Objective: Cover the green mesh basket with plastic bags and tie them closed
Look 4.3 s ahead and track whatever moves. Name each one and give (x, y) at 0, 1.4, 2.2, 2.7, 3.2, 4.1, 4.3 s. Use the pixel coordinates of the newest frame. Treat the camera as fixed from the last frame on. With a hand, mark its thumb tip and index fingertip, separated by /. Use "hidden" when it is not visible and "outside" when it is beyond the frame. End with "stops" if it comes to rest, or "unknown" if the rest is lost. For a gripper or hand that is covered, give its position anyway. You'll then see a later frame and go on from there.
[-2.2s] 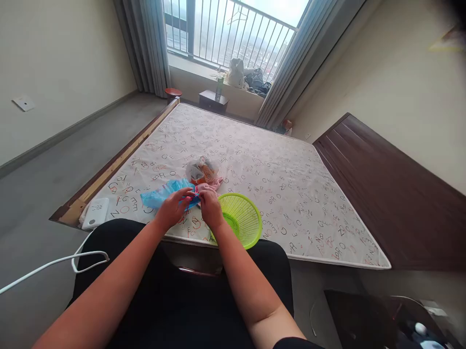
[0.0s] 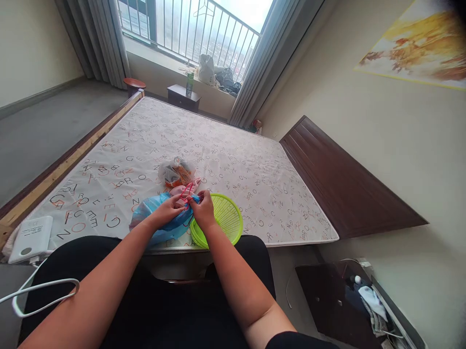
green mesh basket: (221, 221) (221, 221) (221, 221) (233, 210) (246, 201) stops
blue drawstring plastic bag: (162, 217) (170, 218) (181, 215) (194, 209) (209, 197) (191, 207) (193, 206)
left hand: (189, 207)/(191, 200) (188, 203)/(187, 193) (170, 183)/(172, 185) (184, 173)/(186, 176) (211, 192)/(209, 188) unknown
right hand: (189, 197)/(198, 197) (196, 203)/(194, 198) (212, 193)/(219, 183) (250, 213)/(251, 211) (235, 204)/(237, 198) (221, 196)/(221, 197) (246, 191)/(245, 193)

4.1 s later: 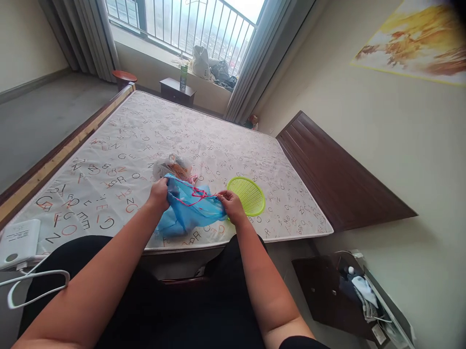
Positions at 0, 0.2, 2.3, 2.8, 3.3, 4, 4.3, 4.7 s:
blue drawstring plastic bag: (188, 207) (190, 206) (175, 210) (166, 212) (147, 213) stops
crumpled white and orange bag: hidden hidden (227, 170) (213, 179) (218, 175) stops
white and orange shopping bag: (173, 167) (173, 167) (173, 167) (173, 167) (161, 165) (181, 204) (203, 216) (210, 211)
right hand: (219, 194)/(219, 194) (244, 188)/(243, 191) (242, 174)/(241, 172) (204, 183)/(208, 177) (168, 162)/(167, 158) (193, 195)/(199, 175) (228, 202)/(221, 198) (225, 211)/(222, 207)

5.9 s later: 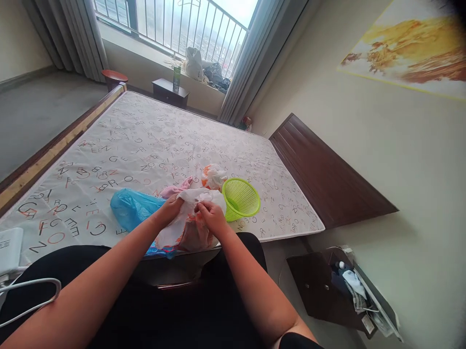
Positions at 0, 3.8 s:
blue drawstring plastic bag: (137, 214) (155, 231)
right hand: (201, 204)/(198, 212) (185, 236)/(181, 233)

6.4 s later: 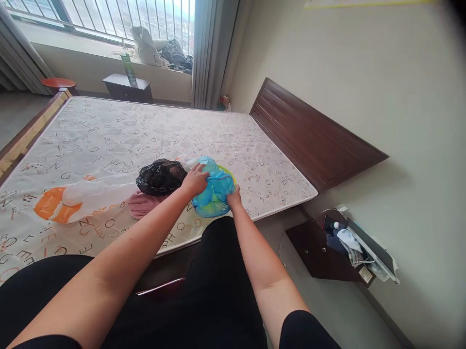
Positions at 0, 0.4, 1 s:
blue drawstring plastic bag: (213, 189) (200, 216) (203, 204)

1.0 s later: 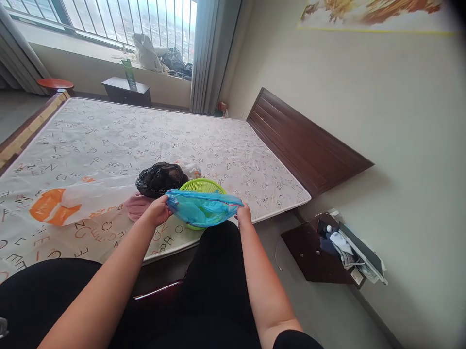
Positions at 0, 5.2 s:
blue drawstring plastic bag: (204, 207) (169, 208)
crumpled white and orange bag: (190, 171) (179, 170)
left hand: (174, 196)/(179, 196) (165, 246)/(167, 236)

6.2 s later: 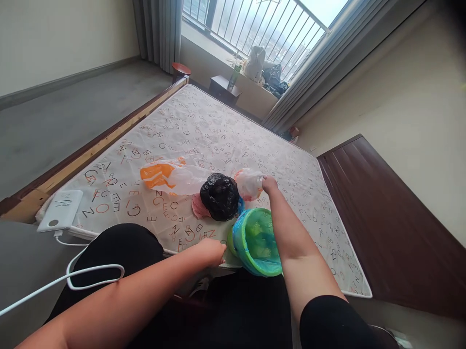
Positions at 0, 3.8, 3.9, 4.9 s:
green mesh basket: (256, 241) (264, 244) (267, 248) (272, 246)
blue drawstring plastic bag: (260, 243) (262, 250) (265, 253) (272, 250)
crumpled white and orange bag: (249, 184) (259, 238) (263, 241) (268, 242)
left hand: (224, 264)/(224, 254) (236, 233)/(233, 233) (240, 236)/(237, 235) (252, 248)/(246, 234)
right hand: (266, 175)/(265, 174) (281, 262)/(289, 249) (281, 268)/(286, 255) (283, 264)/(281, 262)

